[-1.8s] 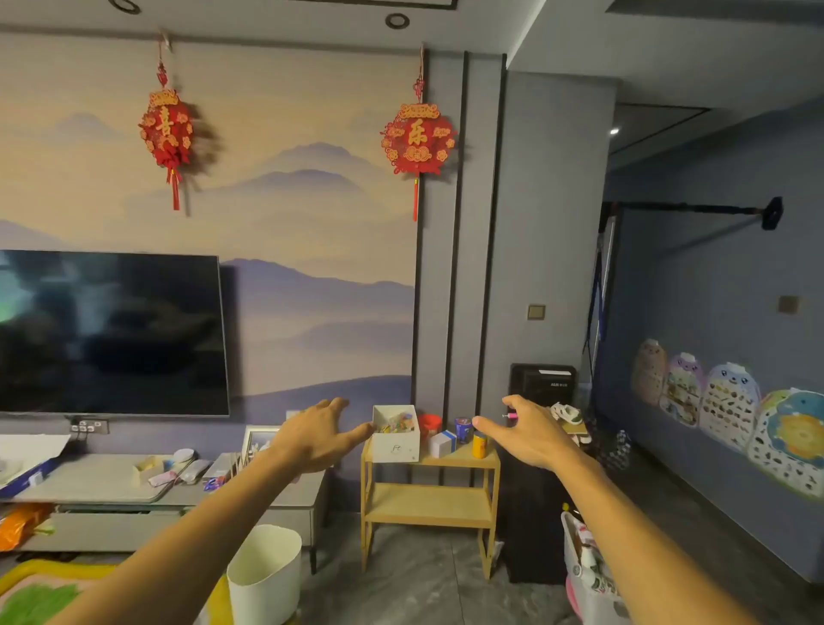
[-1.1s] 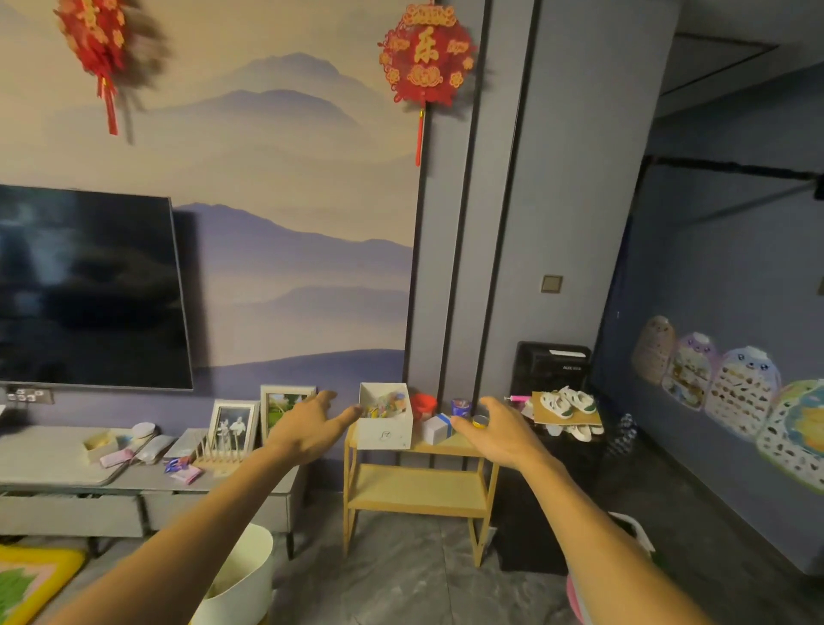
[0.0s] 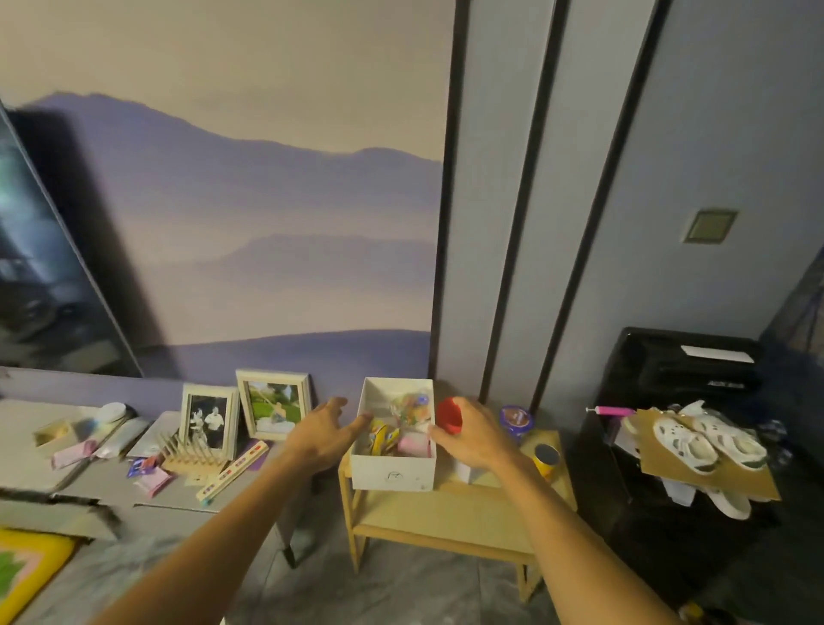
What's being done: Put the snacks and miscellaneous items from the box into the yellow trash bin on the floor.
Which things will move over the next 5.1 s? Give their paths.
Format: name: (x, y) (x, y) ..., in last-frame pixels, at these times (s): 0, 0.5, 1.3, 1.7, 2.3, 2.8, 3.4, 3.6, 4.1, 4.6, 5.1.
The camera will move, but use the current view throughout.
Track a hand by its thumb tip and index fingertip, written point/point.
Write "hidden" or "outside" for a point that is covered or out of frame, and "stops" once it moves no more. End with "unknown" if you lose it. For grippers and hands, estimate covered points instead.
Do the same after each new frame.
bunch of yellow snack packets: (382, 437) (382, 437) (386, 431) (380, 402) (269, 400) (103, 536) (94, 624) outside outside outside hidden
clear bag of colorful snacks: (412, 411) (412, 411) (399, 411) (396, 381) (314, 362) (159, 479) (128, 582) (150, 622) outside (87, 601) hidden
left hand: (377, 408)/(345, 400) (395, 401)/(373, 407) (393, 445)/(378, 425) (386, 412)/(367, 395) (278, 413)/(244, 396) (128, 545)/(78, 532) (119, 624)/(81, 624) outside outside outside (87, 388)/(48, 372)
right hand: (429, 426)/(446, 411) (405, 389)/(419, 382) (413, 423)/(403, 407) (402, 389)/(400, 385) (306, 368)/(308, 362) (160, 485)/(166, 477) (135, 590)/(141, 585) outside outside/(164, 618) (60, 474)/(111, 435) (177, 365)/(237, 327)

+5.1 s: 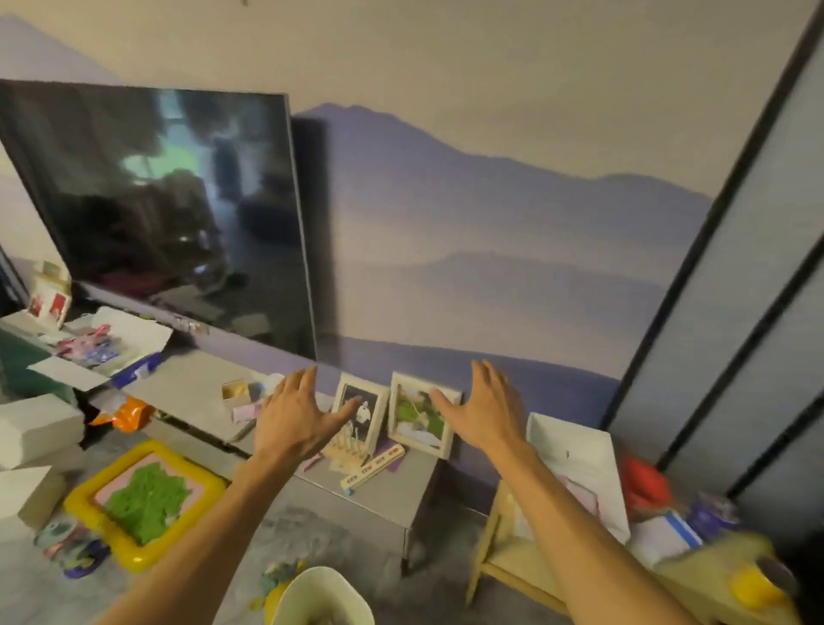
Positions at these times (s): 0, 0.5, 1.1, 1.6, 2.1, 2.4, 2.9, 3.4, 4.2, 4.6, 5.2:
brown snack packet: (553, 498) (553, 498) (553, 498) (555, 493) (549, 499) (554, 464) (564, 434) (546, 400) (308, 523) (288, 600) outside
pink snack packet: (581, 496) (581, 496) (581, 496) (570, 487) (559, 519) (558, 510) (571, 494) (592, 427) (367, 496) (327, 583) outside
left hand: (365, 393)/(317, 365) (574, 432)/(517, 390) (597, 458)/(564, 434) (552, 479)/(547, 470) (548, 497)/(549, 492) (560, 454)/(554, 460) (571, 430)/(564, 433) (545, 400)/(537, 389) (298, 536)/(290, 514) (279, 613)/(277, 590) outside
right hand: (433, 385)/(477, 353) (621, 434)/(664, 424) (608, 454)/(626, 462) (563, 462)/(579, 467) (556, 511)/(565, 497) (568, 500)/(574, 479) (574, 487)/(583, 472) (584, 429)/(599, 421) (355, 516)/(375, 479) (314, 603)/(332, 568) outside/(339, 620)

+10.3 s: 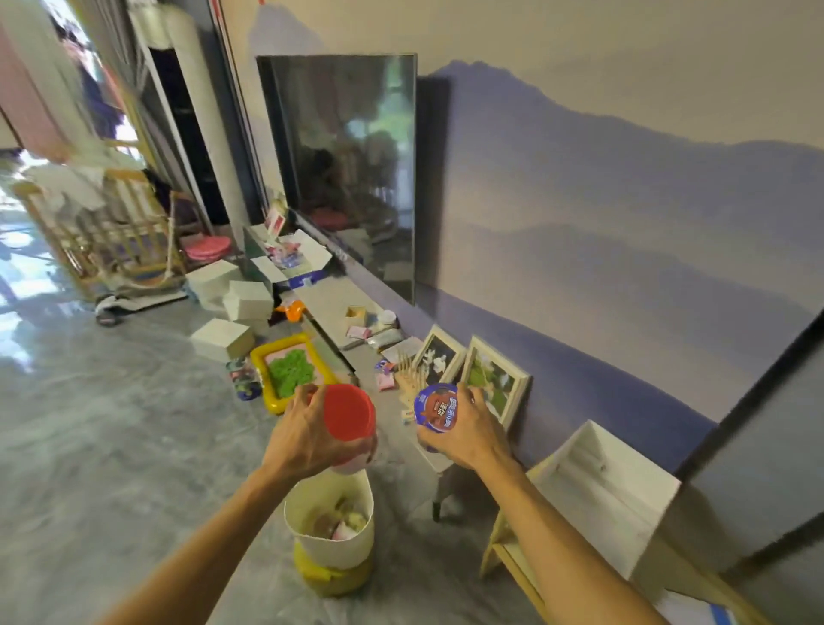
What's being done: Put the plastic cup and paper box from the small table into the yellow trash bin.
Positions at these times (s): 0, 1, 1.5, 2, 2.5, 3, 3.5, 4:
red plastic cup: (346, 416) (334, 508) (346, 510) stops
purple snack cup: (438, 408) (346, 492) (330, 485) hidden hidden hidden hidden hidden
white and blue paper box: (695, 611) (695, 611) (695, 611) (695, 611) (695, 611) (695, 611) (695, 611) outside
left hand: (382, 441)/(339, 386) (335, 491)/(320, 487) (323, 486)/(307, 481) (353, 432)/(350, 412) (527, 494)/(534, 442) outside/(743, 590) outside/(746, 588) outside/(683, 598)
right hand: (413, 429)/(458, 384) (328, 502)/(357, 471) (321, 491)/(350, 461) (379, 432)/(432, 419) (586, 545)/(696, 581) outside outside outside

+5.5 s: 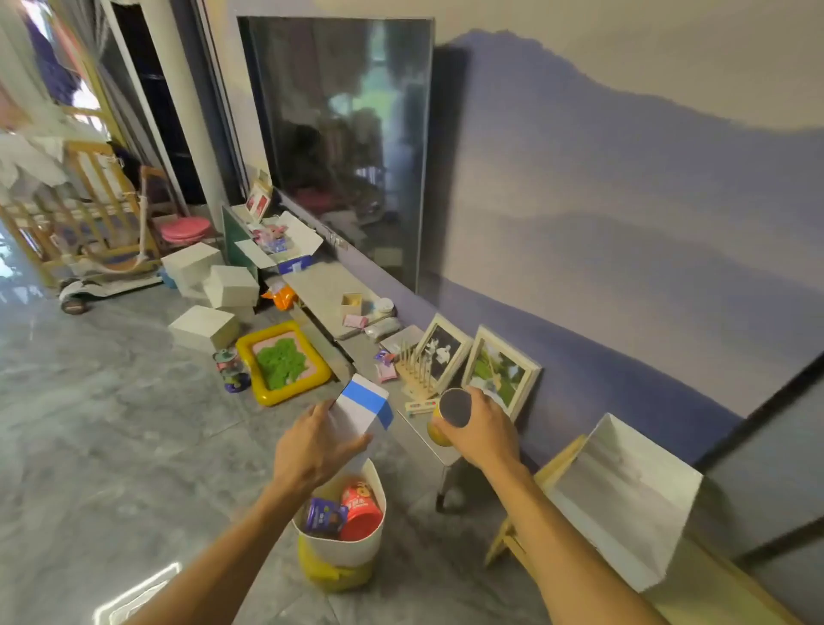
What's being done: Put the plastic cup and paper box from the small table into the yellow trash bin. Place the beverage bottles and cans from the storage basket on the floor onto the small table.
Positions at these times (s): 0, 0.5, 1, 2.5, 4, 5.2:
white and blue paper box: (360, 407) (285, 408) (326, 470) hidden hidden hidden
yellow cylindrical can: (449, 415) (352, 418) (358, 477) hidden hidden hidden
left hand: (379, 433)/(338, 397) (295, 421)/(265, 406) (337, 465)/(310, 470) (448, 307)/(427, 278) unknown
right hand: (430, 414)/(467, 389) (331, 420)/(367, 394) (345, 480)/(364, 457) (532, 336)/(622, 336) unknown

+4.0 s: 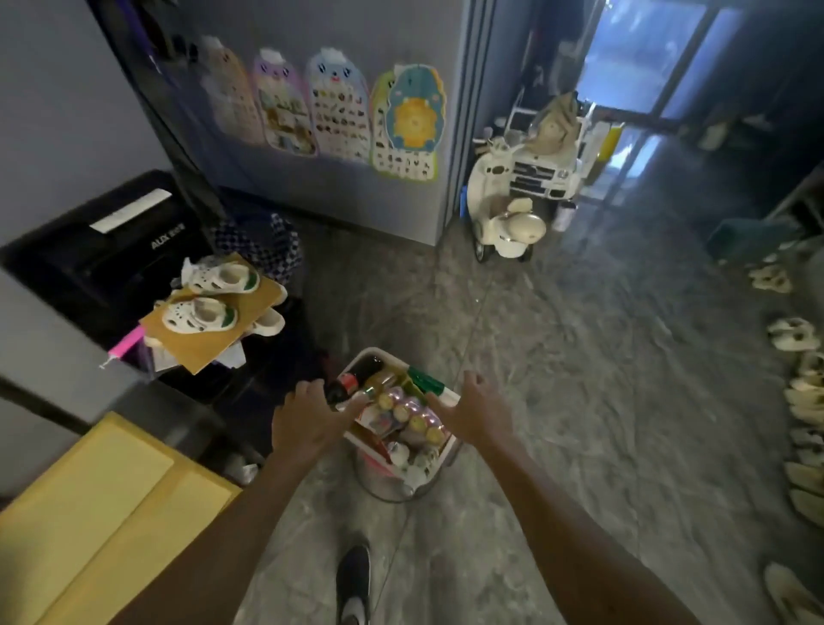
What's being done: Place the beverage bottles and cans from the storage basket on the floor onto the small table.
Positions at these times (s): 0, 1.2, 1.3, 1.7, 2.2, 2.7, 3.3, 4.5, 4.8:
four-pack of pink cans with gold lids: (412, 415) (416, 411) (417, 400) (363, 351) (38, 430) outside outside outside outside
left hand: (369, 392)/(324, 381) (396, 404)/(396, 383) (394, 395)/(393, 375) (339, 358)/(322, 346) outside outside outside outside outside
right hand: (422, 391)/(461, 385) (433, 424)/(445, 409) (432, 411)/(447, 399) (378, 356)/(404, 341) (74, 424)/(102, 371) outside outside/(9, 488) outside/(1, 388) (67, 407)/(122, 350)

